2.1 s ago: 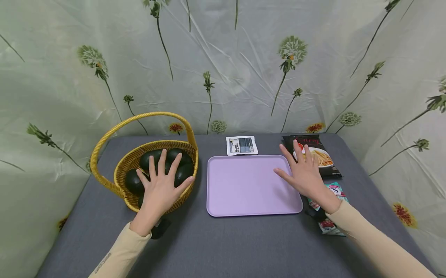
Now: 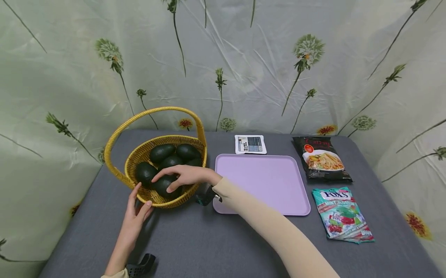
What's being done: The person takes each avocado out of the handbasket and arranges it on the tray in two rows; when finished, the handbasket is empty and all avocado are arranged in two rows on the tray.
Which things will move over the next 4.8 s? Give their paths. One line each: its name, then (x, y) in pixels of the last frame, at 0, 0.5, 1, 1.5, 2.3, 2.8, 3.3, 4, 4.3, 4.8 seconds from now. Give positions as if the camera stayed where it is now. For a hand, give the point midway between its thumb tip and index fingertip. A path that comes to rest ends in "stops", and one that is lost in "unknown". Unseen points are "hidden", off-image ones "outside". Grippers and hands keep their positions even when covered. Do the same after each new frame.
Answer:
dark green avocado: (167, 187) (207, 158) (232, 161) (229, 166) stops
right hand: (156, 187) (201, 153) (228, 155) (223, 161) (222, 161) (224, 159) (217, 153) (163, 166) (163, 169) (161, 172)

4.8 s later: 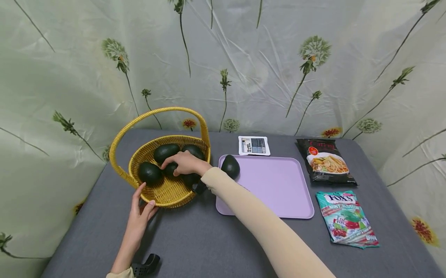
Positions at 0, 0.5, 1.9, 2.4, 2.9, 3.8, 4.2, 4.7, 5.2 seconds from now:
dark green avocado: (172, 169) (183, 157) (266, 170) stops
dark green avocado: (192, 177) (192, 177) (192, 177) (192, 177) (192, 177) (192, 177) (188, 174) (182, 170) (209, 158)
right hand: (164, 172) (174, 156) (262, 167) (263, 166) (265, 160) (191, 163) (181, 175) (174, 172) (202, 150)

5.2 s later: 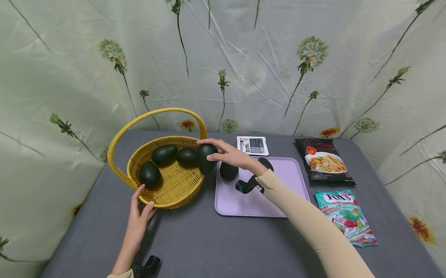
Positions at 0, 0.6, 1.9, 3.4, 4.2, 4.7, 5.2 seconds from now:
dark green avocado: (207, 158) (260, 153) (293, 171) (296, 169) stops
right hand: (200, 150) (259, 149) (286, 168) (289, 162) (209, 154) (179, 157) (179, 165)

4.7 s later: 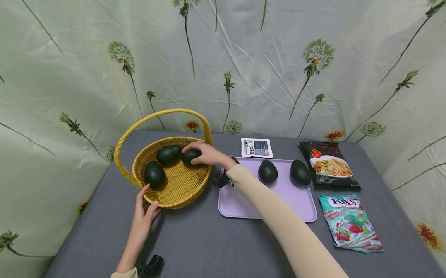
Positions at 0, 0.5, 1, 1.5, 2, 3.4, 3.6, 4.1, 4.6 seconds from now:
dark green avocado: (192, 158) (190, 162) (195, 161) (232, 167) (247, 187) (232, 199) (232, 200) (236, 199) (235, 198)
right hand: (184, 158) (183, 166) (187, 158) (227, 166) (240, 180) (228, 194) (230, 194) (232, 180) (231, 187)

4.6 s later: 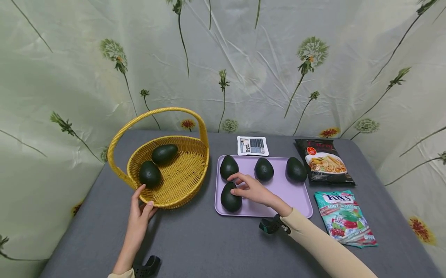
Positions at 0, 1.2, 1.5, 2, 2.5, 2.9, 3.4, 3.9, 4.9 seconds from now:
dark green avocado: (151, 175) (150, 175) (150, 175) (158, 175) (204, 159) (254, 161) (277, 187) (268, 199) (264, 200)
right hand: (227, 186) (146, 168) (141, 173) (147, 176) (198, 156) (251, 159) (274, 184) (265, 197) (262, 196)

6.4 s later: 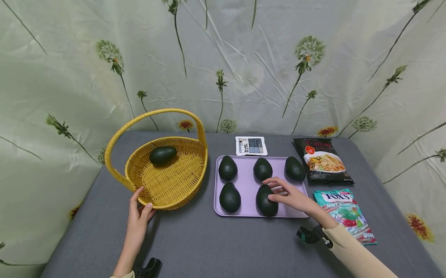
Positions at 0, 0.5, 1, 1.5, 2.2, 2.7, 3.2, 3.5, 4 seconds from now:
dark green avocado: (163, 155) (163, 155) (163, 155) (162, 155) (161, 158) (185, 157) (249, 160) (285, 172) (302, 199)
right hand: (265, 190) (245, 168) (180, 153) (160, 152) (153, 155) (177, 153) (247, 158) (285, 170) (299, 194)

